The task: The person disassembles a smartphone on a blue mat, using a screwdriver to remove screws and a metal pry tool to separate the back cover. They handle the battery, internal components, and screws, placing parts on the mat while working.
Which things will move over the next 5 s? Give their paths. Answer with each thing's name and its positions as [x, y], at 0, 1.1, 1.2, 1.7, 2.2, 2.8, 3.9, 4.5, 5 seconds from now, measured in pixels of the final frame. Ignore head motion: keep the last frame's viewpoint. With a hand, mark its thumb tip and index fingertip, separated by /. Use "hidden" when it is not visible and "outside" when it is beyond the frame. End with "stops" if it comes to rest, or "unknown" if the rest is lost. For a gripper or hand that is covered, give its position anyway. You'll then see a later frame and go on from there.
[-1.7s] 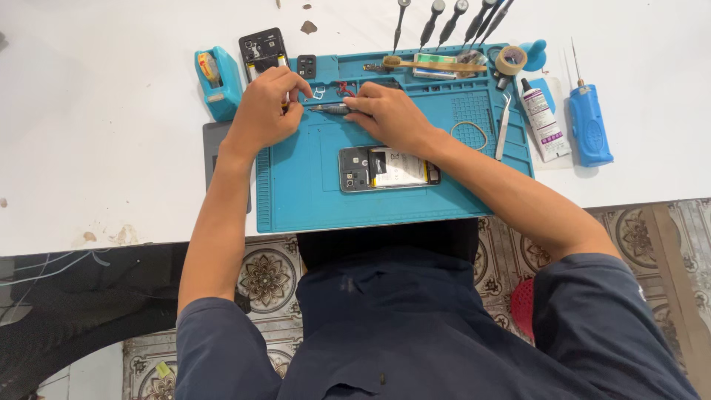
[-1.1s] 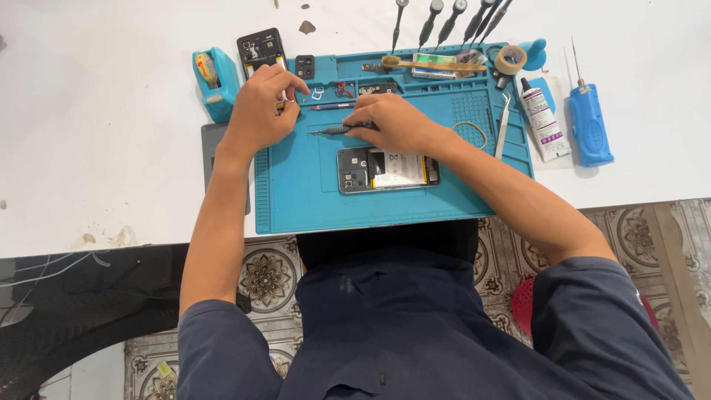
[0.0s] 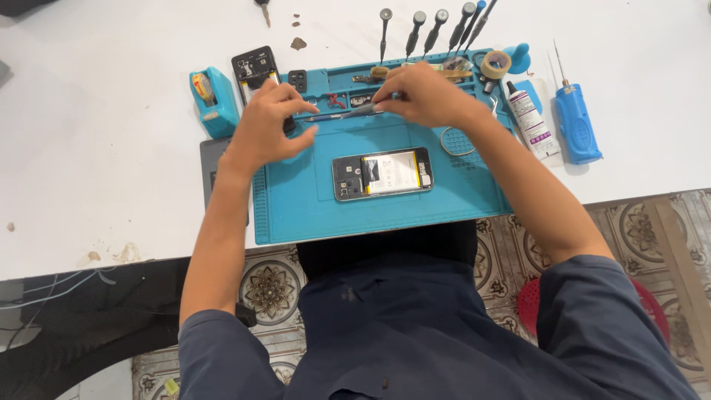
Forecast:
dark gray precision screwdriver: [372, 109] [419, 77] [421, 81] [414, 86] [414, 88] [411, 93] [421, 113] stops
thin blue pry tool: [331, 116] [347, 115] [346, 115] [348, 107] [309, 67] [339, 87] [332, 98] stops
left hand: [313, 130]/[312, 115] [323, 126]/[317, 115] [326, 126]/[319, 113] [326, 114]/[318, 110] [308, 89]/[306, 93] [312, 97]/[303, 97] [302, 134]/[287, 97] [254, 79]/[239, 72] [238, 107]/[197, 70]
right hand: [380, 109]/[377, 104] [418, 66]/[424, 64] [420, 65]/[427, 65] [411, 71]/[415, 68] [409, 77]/[415, 74] [404, 81]/[410, 77] [422, 122]/[423, 109] [427, 120]/[427, 105] [428, 118]/[429, 104]

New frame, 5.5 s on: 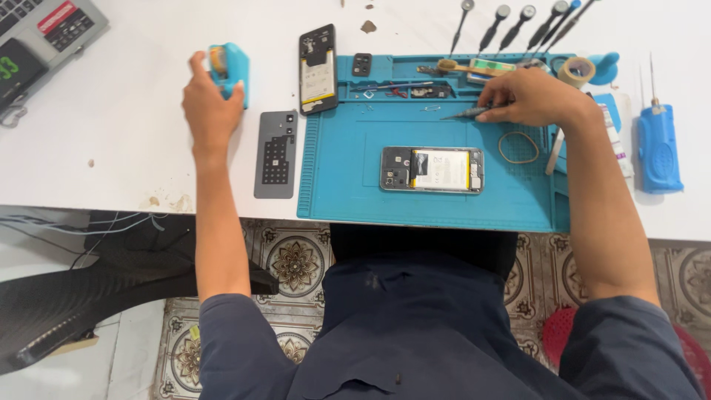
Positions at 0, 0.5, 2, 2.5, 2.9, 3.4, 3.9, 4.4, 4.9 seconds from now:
dark gray precision screwdriver: [480, 111] [475, 112] [480, 110] [492, 94] [499, 88] [488, 97] [477, 87] [496, 44] [449, 94]
black phone with exposed battery: [318, 70] [318, 71] [315, 94] [315, 94] [315, 94] [315, 94] [315, 94] [315, 94] hidden
gray phone back cover: [276, 154] [276, 154] [253, 163] [293, 96] stops
gray-framed phone with exposed battery: [431, 170] [431, 170] [431, 170] [431, 170] [431, 170] [428, 167] [424, 154] [417, 63] [362, 53]
left hand: [243, 80]/[204, 45] [348, 44]/[335, 1] [268, 144]/[222, 118] [313, 69]/[298, 47] [408, 193]/[405, 136] [418, 195]/[420, 147] [411, 181]/[418, 129] [399, 79]/[418, 54] [358, 45]/[382, 15]
right hand: [482, 121]/[486, 107] [478, 123]/[481, 110] [483, 120]/[486, 107] [482, 106]/[489, 93] [488, 98]/[494, 85] [487, 106]/[485, 97] [455, 113]/[480, 103] [450, 78]/[480, 78] [440, 98]/[447, 113]

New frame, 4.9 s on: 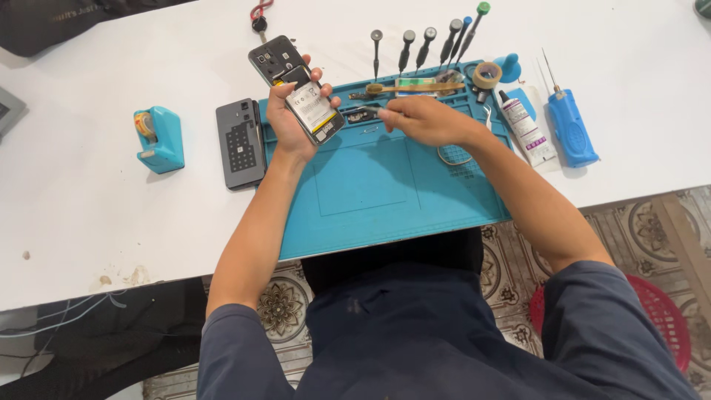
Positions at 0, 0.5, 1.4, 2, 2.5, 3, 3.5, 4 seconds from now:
dark gray precision screwdriver: [387, 111] [383, 124] [385, 140] stops
gray-framed phone with exposed battery: [295, 91] [294, 92] [313, 106] stops
left hand: [291, 83]/[307, 52] [290, 104]/[304, 54] [314, 119]/[328, 73] stops
right hand: [379, 117]/[389, 129] [372, 128]/[373, 129] [365, 149]/[379, 138] [373, 154]/[371, 135] [368, 147]/[383, 142] [387, 147]/[383, 135] [374, 139]/[387, 138] [373, 159]/[378, 129]

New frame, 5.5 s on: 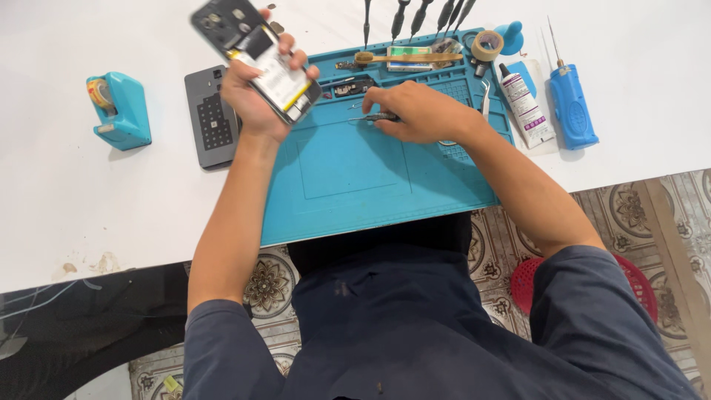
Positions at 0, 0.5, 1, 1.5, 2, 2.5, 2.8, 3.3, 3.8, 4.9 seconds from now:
dark gray precision screwdriver: [383, 117] [377, 121] [371, 114] [318, 97] [318, 92] [345, 72] [361, 65] [423, 117] [425, 113] [392, 128]
gray-framed phone with exposed battery: [257, 58] [218, 49] [221, 45] [221, 44] [217, 43] [246, 48] [284, 59] [337, 146] [332, 156] [332, 157]
left hand: [256, 70]/[267, 11] [213, 58]/[217, 7] [213, 49]/[222, 15] [216, 54]/outside [211, 56]/outside [244, 66]/[251, 2] [280, 61]/[288, 19] [335, 145]/[313, 109] [327, 171]/[277, 147] [370, 182]/[357, 160]
right hand: [382, 127]/[374, 113] [374, 130]/[351, 118] [363, 122]/[368, 112] [311, 106]/[317, 97] [308, 101]/[314, 97] [342, 86]/[337, 68] [358, 71]/[357, 62] [426, 127]/[423, 112] [413, 118]/[415, 104] [379, 135]/[390, 106]

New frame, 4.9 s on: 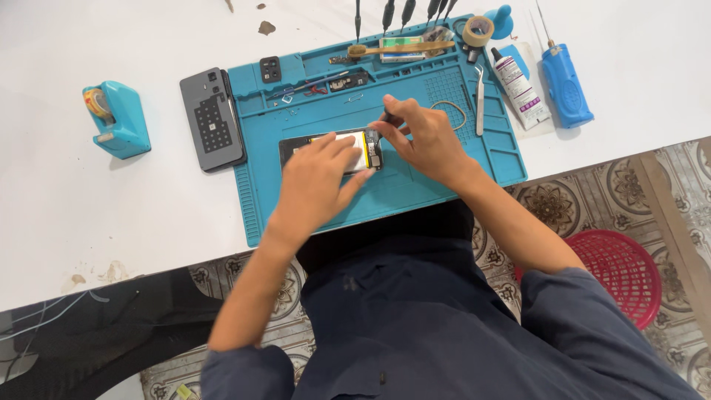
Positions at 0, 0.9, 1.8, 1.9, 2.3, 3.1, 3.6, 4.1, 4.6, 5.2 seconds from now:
dark gray precision screwdriver: [389, 120] [380, 118] [377, 125] [375, 126] [373, 128] [378, 126] [380, 124] [379, 123] [378, 114] [380, 111]
left hand: [370, 175]/[356, 154] [391, 135]/[365, 119] [383, 148]/[373, 118] [387, 144]/[384, 119] [388, 142]/[359, 122] [365, 151]/[329, 131] [372, 157]/[371, 134] [378, 146]/[377, 134] [378, 147]/[374, 133] [366, 161]/[370, 132]
right hand: [376, 127]/[385, 98] [375, 108]/[379, 99] [373, 115]/[379, 108] [370, 119]/[376, 110] [371, 120]/[377, 113] [373, 112]/[382, 109] [378, 105]/[385, 101] [374, 114]/[379, 99] [377, 122]/[376, 87] [377, 115]/[381, 84]

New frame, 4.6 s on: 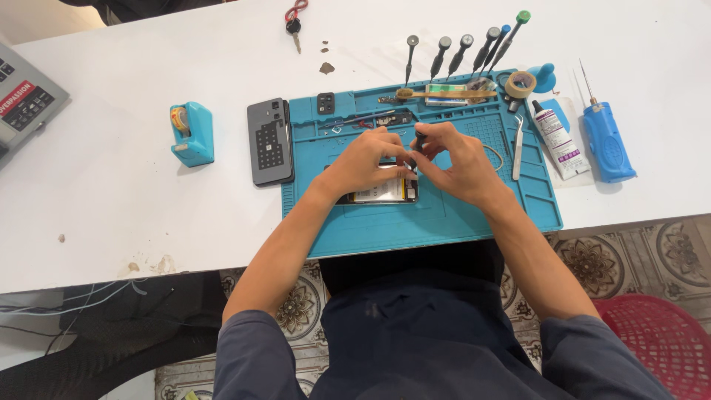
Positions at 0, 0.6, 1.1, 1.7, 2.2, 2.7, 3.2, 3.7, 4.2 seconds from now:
dark gray precision screwdriver: [417, 150] [419, 148] [418, 149] [417, 151] [416, 155] [415, 164] [416, 163] [435, 146] [432, 143]
left hand: [413, 181]/[410, 168] [400, 193]/[407, 166] [401, 194]/[403, 170] [402, 192]/[405, 169] [402, 192]/[403, 169] [410, 181]/[407, 160] [409, 191]/[391, 167] [404, 187]/[404, 159] [408, 177]/[407, 165]
right hand: [414, 157]/[418, 126] [416, 152]/[423, 123] [414, 153]/[420, 126] [415, 155]/[421, 127] [411, 161]/[419, 135] [412, 155]/[424, 154] [415, 155]/[426, 151] [450, 125]/[459, 126] [448, 126]/[456, 127]

